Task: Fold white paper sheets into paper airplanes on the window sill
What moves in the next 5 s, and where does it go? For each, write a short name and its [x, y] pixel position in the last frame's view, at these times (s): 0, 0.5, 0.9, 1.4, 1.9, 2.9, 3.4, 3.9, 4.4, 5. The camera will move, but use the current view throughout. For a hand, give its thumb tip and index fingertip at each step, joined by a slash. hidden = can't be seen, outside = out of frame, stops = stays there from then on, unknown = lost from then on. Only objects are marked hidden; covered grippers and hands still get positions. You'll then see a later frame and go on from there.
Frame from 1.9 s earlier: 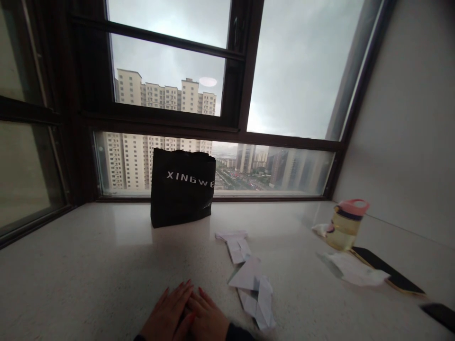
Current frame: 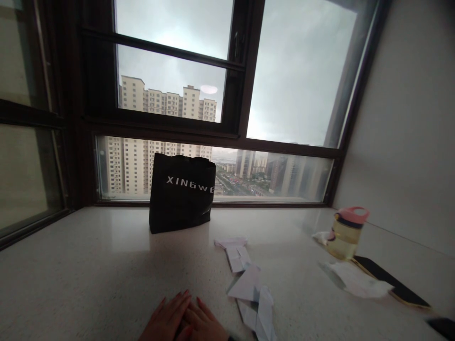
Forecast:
pile of folded white papers: [249, 286] [249, 286] [249, 286] [249, 286] [249, 286] [249, 286] [249, 286] [249, 286] [249, 286] [239, 297]
right hand: [173, 337]/[169, 317] [174, 335]/[169, 315] outside/[177, 307] outside/[180, 306] outside/[179, 306] outside/[180, 306] outside/[179, 306] [225, 264]/[222, 247] [243, 242]/[244, 238] [223, 267]/[222, 250]

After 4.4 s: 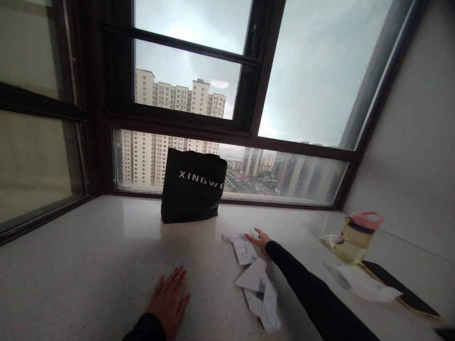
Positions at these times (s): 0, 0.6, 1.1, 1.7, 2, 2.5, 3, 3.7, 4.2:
pile of folded white papers: [255, 278] [248, 285] [220, 277] [201, 271] [201, 278] [201, 271] [205, 267] [206, 279] [203, 289]
left hand: [187, 296]/[187, 276] [184, 286]/[188, 264] [187, 288]/[192, 269] [180, 278]/[187, 262] [195, 294]/[197, 281] [184, 285]/[180, 258] [184, 276]/[186, 254] [185, 289]/[188, 260] [185, 280]/[190, 258]
right hand: [250, 238]/[250, 234] [231, 258]/[231, 243] [230, 295]/[229, 261] [204, 304]/[216, 257] [212, 292]/[211, 262] [215, 281]/[224, 253] [224, 266]/[222, 252] [227, 264]/[232, 249] [214, 276]/[213, 258]

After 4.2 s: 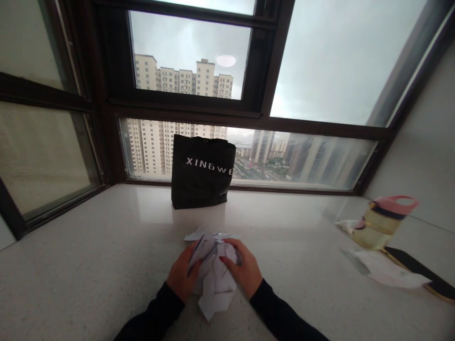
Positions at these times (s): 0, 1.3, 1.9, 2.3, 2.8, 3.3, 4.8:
pile of folded white papers: [214, 270] [210, 270] [211, 264] [210, 270] [211, 270] [208, 275] [176, 251]
left hand: [197, 261]/[200, 242] [184, 256]/[196, 249] [197, 259]/[198, 245] [193, 265]/[196, 247] [185, 250]/[186, 231] [186, 255]/[191, 234] [211, 303]/[208, 270]
right hand: [224, 258]/[224, 241] [230, 256]/[228, 241] [234, 259]/[226, 248] [223, 280]/[220, 252] [231, 255]/[229, 244] [222, 267]/[219, 253] [209, 237]/[204, 235]

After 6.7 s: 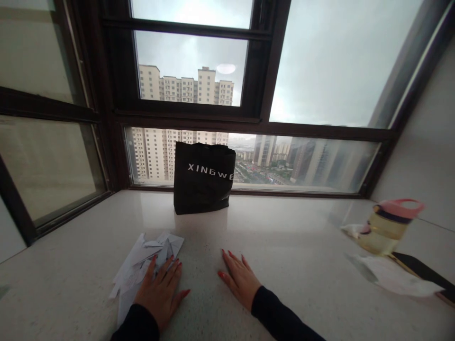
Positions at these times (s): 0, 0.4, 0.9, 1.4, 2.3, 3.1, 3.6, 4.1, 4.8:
left hand: [187, 294]/[186, 268] [215, 301]/[218, 273] stops

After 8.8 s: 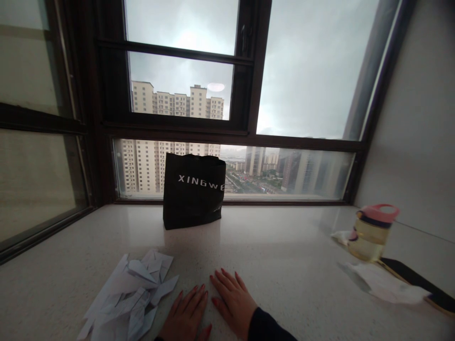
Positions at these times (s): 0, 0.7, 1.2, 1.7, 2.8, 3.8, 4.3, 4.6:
pile of folded white papers: [129, 296] [129, 296] [129, 296] [141, 300] [182, 324] [187, 330] stops
folded white paper piece: hidden hidden hidden hidden [173, 251] [177, 259] [190, 268] [195, 264]
left hand: [204, 329]/[209, 298] [205, 328]/[209, 297] [207, 323]/[210, 291] [147, 277]/[141, 263] [165, 260]/[166, 249] [171, 263]/[169, 265] [191, 293]/[189, 263] [196, 297]/[197, 273]

